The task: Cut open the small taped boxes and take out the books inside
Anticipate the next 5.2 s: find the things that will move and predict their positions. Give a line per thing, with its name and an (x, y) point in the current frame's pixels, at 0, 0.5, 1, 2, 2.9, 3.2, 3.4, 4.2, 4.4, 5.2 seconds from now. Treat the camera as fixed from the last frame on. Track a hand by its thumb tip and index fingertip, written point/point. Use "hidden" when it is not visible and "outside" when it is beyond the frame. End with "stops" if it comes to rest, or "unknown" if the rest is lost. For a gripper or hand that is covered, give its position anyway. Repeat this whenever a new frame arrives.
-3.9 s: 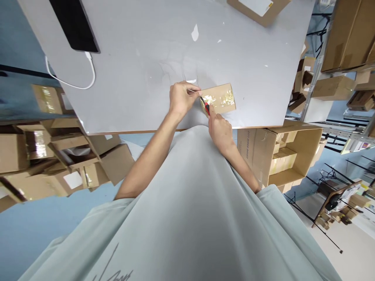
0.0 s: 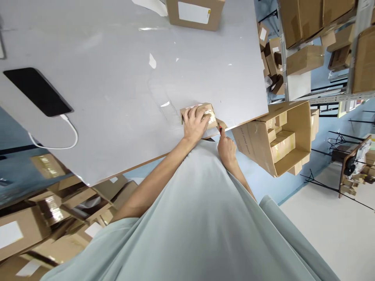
small taped cardboard box: (199, 119) (184, 122) (163, 130) (168, 124) (167, 123) (170, 121) (169, 124) (167, 123) stops
red and black utility knife: (220, 130) (225, 115) (222, 117) stops
small yellow and green book: hidden hidden hidden hidden (178, 128) (178, 128) (179, 130) (153, 126) (138, 124) (141, 123)
left hand: (209, 117)/(211, 117) (182, 124)/(172, 111) (132, 141)/(139, 141) (157, 146)/(146, 130) (145, 138)/(129, 123) (175, 135)/(174, 135) (185, 133)/(181, 128) (140, 138)/(147, 130) (124, 140)/(128, 134) (120, 139)/(121, 134)
right hand: (224, 140)/(223, 128) (225, 120)/(225, 119) (202, 116)/(200, 115) (177, 100)/(178, 97) (196, 127)/(192, 121) (198, 125)/(195, 121) (195, 126)/(191, 122) (193, 121)/(181, 116) (181, 126)/(173, 123) (171, 130)/(170, 131)

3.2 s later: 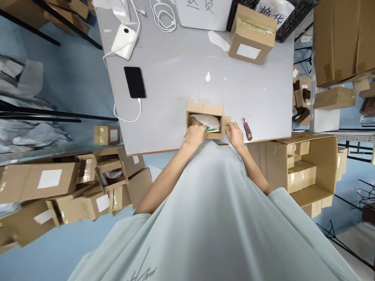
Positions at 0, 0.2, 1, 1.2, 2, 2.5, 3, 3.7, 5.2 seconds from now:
small yellow and green book: (210, 128) (209, 130) (199, 118) (193, 112) (191, 115) (212, 111) (219, 116) (230, 118) (205, 111)
left hand: (206, 133)/(205, 133) (213, 134)/(211, 129) (187, 124)/(193, 120) (181, 121)/(183, 118) (182, 118)/(179, 117) (206, 126)/(209, 124) (207, 121)/(205, 120) (238, 132)/(229, 133) (201, 111)/(200, 114)
right hand: (227, 129)/(224, 126) (224, 129)/(221, 126) (224, 125)/(216, 118) (214, 126)/(207, 123) (206, 127)/(203, 129) (221, 112)/(217, 116) (229, 119)/(223, 121) (231, 117)/(224, 119) (213, 117)/(213, 117)

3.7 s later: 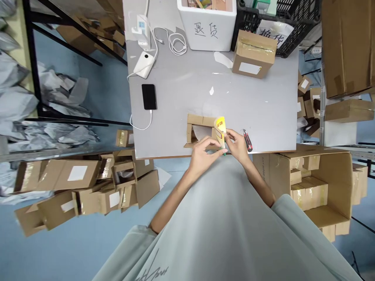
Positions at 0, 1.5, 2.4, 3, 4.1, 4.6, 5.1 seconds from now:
small yellow and green book: (221, 133) (198, 127) (188, 129) (197, 131) (200, 127) (202, 126) (196, 124)
left hand: (227, 148)/(219, 148) (192, 128)/(195, 129) (175, 127)/(176, 131) (184, 132)/(189, 134) (182, 126)/(182, 132) (197, 129)/(195, 127) (194, 133)/(193, 134)
right hand: (222, 132)/(218, 133) (207, 132)/(207, 131) (199, 133)/(204, 133) (206, 133)/(209, 133) (220, 128)/(219, 128) (213, 127)/(211, 127) (206, 130)/(209, 125)

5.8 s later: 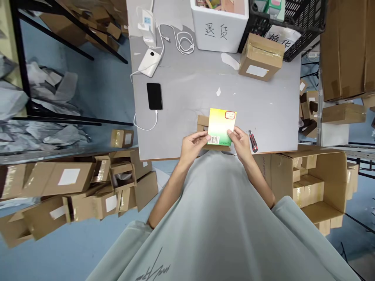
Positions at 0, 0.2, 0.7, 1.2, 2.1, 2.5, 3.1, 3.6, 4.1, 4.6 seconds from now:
small taped cardboard box: (208, 133) (208, 133) (208, 133) (208, 133) (208, 133) (208, 133) (208, 133) (208, 133) (212, 132) (186, 156)
small yellow and green book: (221, 127) (215, 125) (219, 129) (218, 130) (227, 129) (223, 127) (215, 115) outside stops
left hand: (211, 136)/(208, 133) (212, 133)/(208, 132) (219, 139)/(219, 135) (214, 133)/(212, 132) (234, 142)/(229, 127) (220, 133)/(219, 129) (212, 117)/(210, 112) (187, 6)/outside (193, 129)/(195, 134) (173, 165)/(172, 164)
right hand: (227, 129)/(223, 128) (226, 130)/(229, 122) (227, 131)/(223, 134) (228, 134)/(224, 131) (226, 132)/(226, 128) (226, 132)/(227, 124) (226, 117)/(224, 113) (231, 27)/(232, 29) (232, 138)/(228, 138) (205, 151)/(203, 144)

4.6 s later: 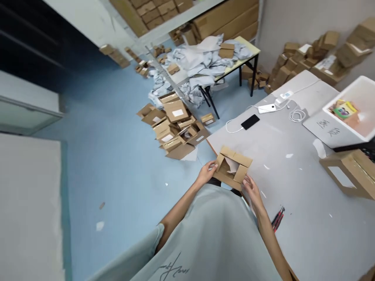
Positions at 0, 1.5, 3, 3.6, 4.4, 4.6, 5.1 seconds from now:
small taped cardboard box: (232, 168) (163, 128) hidden hidden hidden hidden hidden
left hand: (219, 164)/(217, 162) (171, 146)/(173, 147) (287, 238)/(283, 227) outside outside outside outside
right hand: (244, 180)/(244, 173) (180, 140)/(185, 141) (287, 271)/(286, 270) outside outside outside outside

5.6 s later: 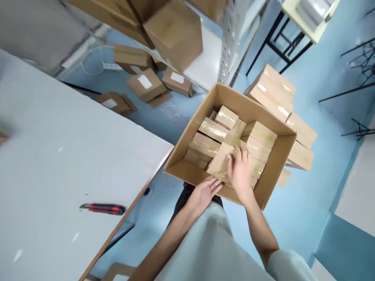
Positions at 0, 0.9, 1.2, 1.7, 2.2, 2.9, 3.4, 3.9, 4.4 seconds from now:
taped cardboard box with white label: (226, 162) (54, 213) (73, 207) (87, 188) (109, 174) stops
small box with yellowish tape: (218, 169) (218, 169) (218, 169) (218, 169) (218, 169) (217, 167) (218, 176) outside (24, 235)
left hand: (214, 181)/(213, 179) (84, 242)/(72, 222) (103, 229)/(98, 220) (130, 205)/(116, 192) (209, 178)/(207, 170) (210, 177)/(212, 174) (201, 171)/(204, 169) unknown
right hand: (231, 156)/(233, 145) (113, 199)/(111, 183) (131, 200)/(130, 190) (133, 189)/(134, 191) (216, 172)/(219, 161) (216, 173)/(221, 161) (218, 187)/(227, 166) outside/(14, 275) (69, 248)/(57, 215)

